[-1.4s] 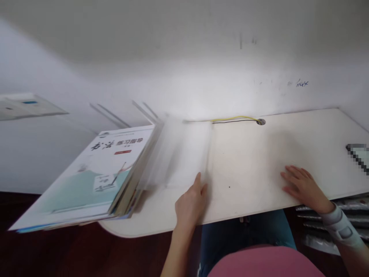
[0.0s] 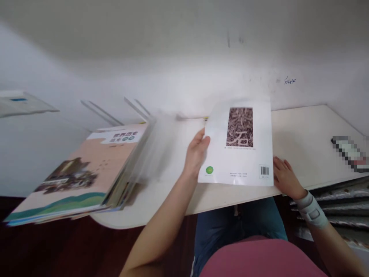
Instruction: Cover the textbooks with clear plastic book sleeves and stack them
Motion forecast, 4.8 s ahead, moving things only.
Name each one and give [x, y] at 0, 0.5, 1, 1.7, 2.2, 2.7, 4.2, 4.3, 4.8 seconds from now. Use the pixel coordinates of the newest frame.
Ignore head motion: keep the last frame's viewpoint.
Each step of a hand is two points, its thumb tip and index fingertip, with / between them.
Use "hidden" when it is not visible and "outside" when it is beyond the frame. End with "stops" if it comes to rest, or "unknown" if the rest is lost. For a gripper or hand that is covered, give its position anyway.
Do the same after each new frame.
white and teal calligraphy textbook: [238, 143] [219, 164] [220, 168] [221, 166] [221, 160] [233, 157] [237, 161] stops
left hand: [208, 137]/[207, 128] [196, 162]/[197, 155] [206, 172]/[194, 166] [205, 168]/[200, 160] [243, 176]/[214, 152] [274, 179]/[272, 160] [270, 176]/[271, 163] [269, 171]/[269, 156] [271, 165]/[269, 148]
right hand: [269, 174]/[266, 164] [272, 178]/[269, 167] [238, 198]/[237, 178] [238, 191]/[234, 183] [249, 186]/[245, 187] [282, 165]/[285, 155] [281, 166]/[282, 156] stops

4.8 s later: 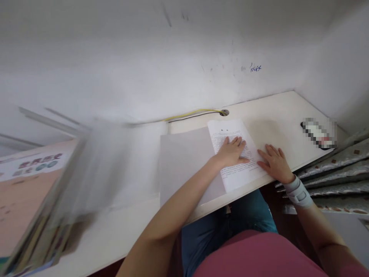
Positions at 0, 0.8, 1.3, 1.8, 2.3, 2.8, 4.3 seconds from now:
white and teal calligraphy textbook: [212, 162] [212, 159] [215, 159] [215, 159] [216, 159] [222, 157] [227, 156]
left hand: [249, 161]/[245, 142] [238, 168]/[230, 151] [243, 167]/[234, 150] [238, 157]/[225, 140] [241, 159]/[234, 143] [189, 170]/[177, 156] [179, 173]/[180, 160]
right hand: [259, 162]/[258, 151] [264, 166]/[264, 153] [265, 165]/[264, 154] [265, 166]/[264, 154] [265, 165]/[264, 153] [263, 166]/[262, 155] [253, 171]/[253, 159]

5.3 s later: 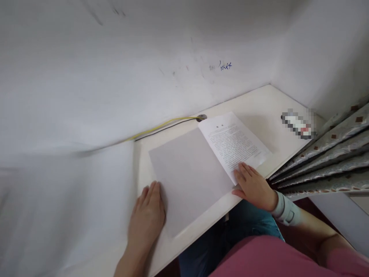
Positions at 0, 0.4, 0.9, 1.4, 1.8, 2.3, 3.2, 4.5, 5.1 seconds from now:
white and teal calligraphy textbook: [212, 159] [212, 159] [212, 157] [213, 157] [213, 156] [215, 159] [215, 162] [229, 154] [239, 151]
clear plastic book sleeve: [208, 162] [208, 162] [208, 161] [209, 160] [209, 160] [211, 162] hidden [187, 176] [205, 173]
right hand: [232, 192]/[235, 171] [233, 180]/[236, 163] [216, 166]/[215, 145] [218, 161]/[218, 143] [222, 177]/[220, 152] [230, 182]/[227, 159] [231, 175]/[229, 156] unknown

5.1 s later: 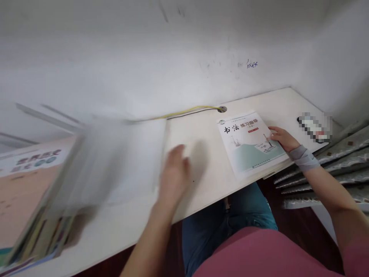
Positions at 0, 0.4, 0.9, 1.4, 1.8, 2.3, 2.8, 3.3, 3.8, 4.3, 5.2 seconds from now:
white and teal calligraphy textbook: [250, 144] [250, 142] [250, 142] [249, 144] [238, 148] [232, 147] [229, 147] [232, 148] [229, 150] [225, 150] [229, 153]
clear plastic book sleeve: [218, 156] [221, 153] [221, 153] [218, 155] [206, 161] [202, 160] [202, 160] [203, 157] [202, 158] [204, 157] [205, 158]
left hand: [188, 160]/[186, 148] [233, 165]/[226, 152] [234, 165]/[228, 152] [232, 170]/[225, 156] [220, 175]/[213, 161] [243, 151]/[245, 157] [240, 150]/[235, 159] [215, 159]/[217, 155] [188, 169]/[181, 156] [189, 169]/[186, 158] [199, 170]/[194, 158]
right hand: [268, 138]/[265, 129] [273, 131]/[273, 122] [268, 131]/[267, 121] [267, 133]/[266, 121] [259, 138]/[258, 125] [248, 146]/[238, 128] [246, 149]/[242, 131] [231, 172]/[221, 148] [200, 181]/[195, 164] [190, 172]/[189, 159] [206, 149]/[206, 135]

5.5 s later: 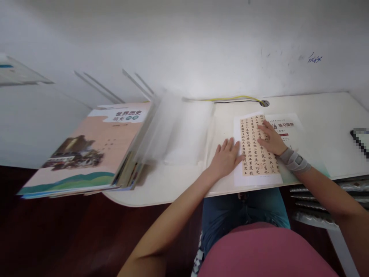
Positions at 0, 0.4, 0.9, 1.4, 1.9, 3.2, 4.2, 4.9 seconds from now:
clear plastic book sleeve: [247, 146] [249, 147] [248, 145] [249, 146] [251, 146] [251, 147] [249, 146] [256, 147]
left hand: [243, 155]/[238, 141] [237, 135]/[230, 124] [233, 131]/[228, 123] [227, 126]/[228, 122] [226, 124]/[228, 120] [236, 155]/[232, 141] [233, 168]/[231, 153] [247, 167]/[244, 152]
right hand: [257, 139]/[256, 125] [255, 139]/[249, 129] [236, 141]/[234, 129] [236, 142]/[235, 130] [237, 138]/[233, 130] [241, 195]/[235, 174] [243, 206]/[234, 177] [259, 128]/[258, 116]

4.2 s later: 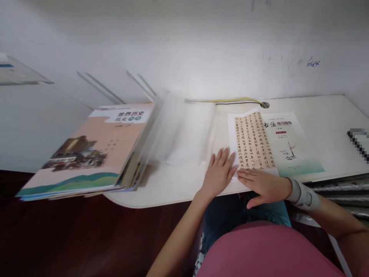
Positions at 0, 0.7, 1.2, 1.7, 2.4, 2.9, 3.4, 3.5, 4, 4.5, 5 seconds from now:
white and teal calligraphy textbook: [271, 146] [272, 147] [267, 147] [266, 150] [265, 148] [266, 149] [263, 149] [264, 150] [258, 143] [257, 148] [256, 149]
clear plastic book sleeve: [253, 146] [260, 147] [260, 147] [260, 147] [260, 147] [260, 147] [264, 150] [244, 150] [264, 138] [261, 142] [262, 140]
left hand: [235, 168]/[233, 154] [250, 167]/[246, 153] [245, 161]/[241, 150] [246, 165]/[241, 152] [256, 163]/[251, 151] [243, 160]/[241, 148] [206, 160]/[202, 146] [210, 160]/[204, 144] [244, 137]/[236, 119] [242, 131]/[234, 118] [271, 162]/[269, 142]
right hand: [247, 205]/[237, 177] [261, 129]/[259, 118] [255, 136]/[252, 123] [260, 133]/[256, 124] [262, 136]/[259, 126] [256, 149]/[253, 133] [254, 194]/[254, 166] [257, 189]/[254, 168] [294, 154]/[288, 152] [287, 124]/[285, 127] [280, 125]/[282, 126]

